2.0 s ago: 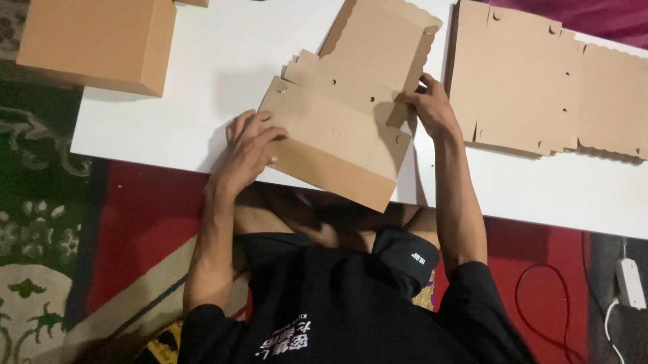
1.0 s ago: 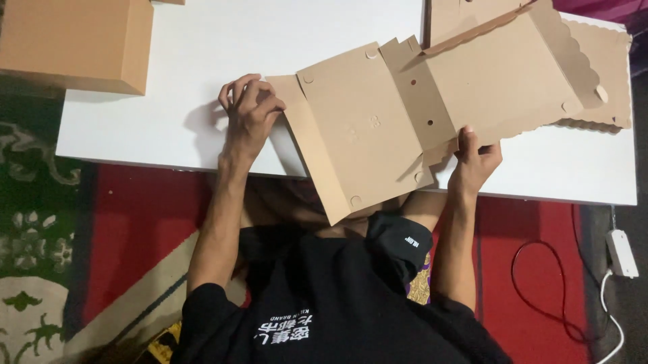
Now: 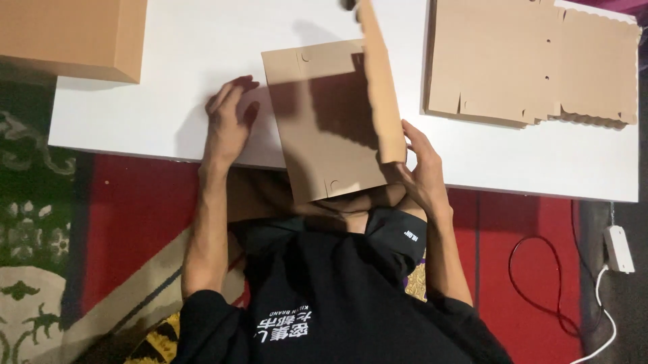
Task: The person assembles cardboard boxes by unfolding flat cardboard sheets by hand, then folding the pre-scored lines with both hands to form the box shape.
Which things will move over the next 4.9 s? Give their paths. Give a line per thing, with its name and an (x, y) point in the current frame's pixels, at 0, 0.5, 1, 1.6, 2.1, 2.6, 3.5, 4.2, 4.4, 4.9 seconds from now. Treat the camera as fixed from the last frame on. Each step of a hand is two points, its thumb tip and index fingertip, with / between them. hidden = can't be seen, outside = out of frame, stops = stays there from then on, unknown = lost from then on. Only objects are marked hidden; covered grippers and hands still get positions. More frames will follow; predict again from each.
scalloped brown cardboard box blank: (349, 113) (322, 116) (310, 119) (291, 126) (272, 104) (286, 89) (299, 75) (303, 81) (301, 85) (302, 87)
left hand: (261, 104)/(259, 85) (339, 150)/(329, 115) (333, 169)/(338, 137) (326, 188)/(326, 139) (274, 153)/(289, 140) (277, 131)/(282, 112) (272, 144)/(270, 138) (274, 156)/(268, 149) (272, 153)/(266, 150) (267, 157)/(266, 152)
right hand: (398, 159)/(404, 119) (380, 156)/(377, 128) (368, 179)/(366, 157) (323, 84)/(326, 81) (319, 89)/(321, 86) (350, 94)/(353, 86) (280, 149)/(295, 135) (292, 157)/(311, 137) (316, 154)/(335, 135) (362, 145)/(375, 133)

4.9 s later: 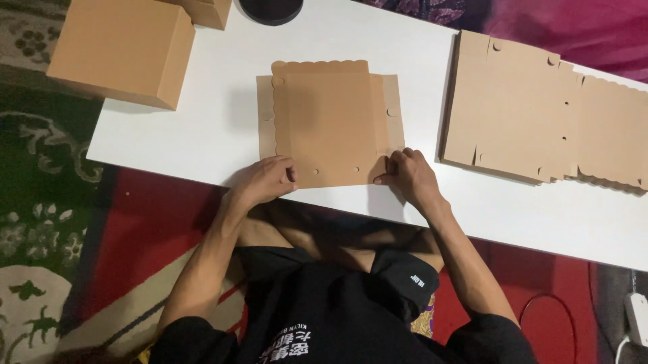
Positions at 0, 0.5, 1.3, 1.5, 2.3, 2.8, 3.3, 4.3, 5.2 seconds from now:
right hand: (378, 182)/(391, 173) (341, 181)/(341, 170) (310, 188)/(321, 174) (324, 187)/(336, 172) (373, 184)/(383, 179) (363, 183)/(367, 174) (297, 189)/(308, 175) (353, 183)/(369, 173) (355, 181)/(360, 175)

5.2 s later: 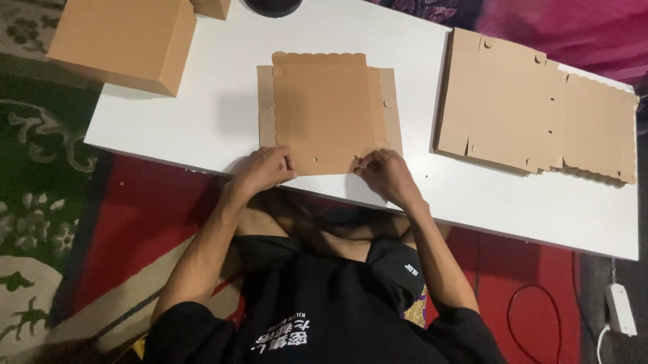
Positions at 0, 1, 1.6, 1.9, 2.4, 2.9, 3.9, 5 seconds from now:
left hand: (289, 176)/(287, 173) (286, 177)/(280, 169) (288, 176)/(278, 169) (287, 176)/(278, 170) (289, 176)/(281, 170) (289, 177)/(288, 172) (290, 177)/(286, 174) (305, 171)/(286, 168)
right hand: (359, 175)/(363, 170) (293, 176)/(308, 168) (333, 175)/(346, 169) (352, 174)/(368, 169) (373, 174)/(385, 171) (315, 173)/(323, 166) (303, 176)/(317, 168) (340, 172)/(354, 167)

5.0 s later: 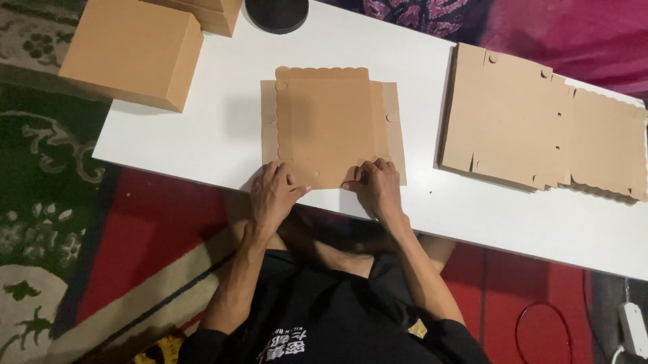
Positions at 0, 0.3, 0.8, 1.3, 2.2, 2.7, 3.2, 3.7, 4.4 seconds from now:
left hand: (308, 187)/(290, 185) (302, 190)/(290, 186) (296, 192)/(292, 189) (295, 193)/(292, 188) (291, 193)/(287, 185) (299, 190)/(284, 185) (301, 190)/(284, 186) (297, 192)/(287, 189) (296, 190)/(290, 185)
right hand: (343, 189)/(357, 184) (361, 185)/(374, 183) (381, 185)/(392, 185) (307, 186)/(318, 182) (305, 192)/(319, 183) (324, 192)/(337, 185) (368, 189)/(380, 183) (351, 184)/(359, 182) (313, 194)/(327, 183)

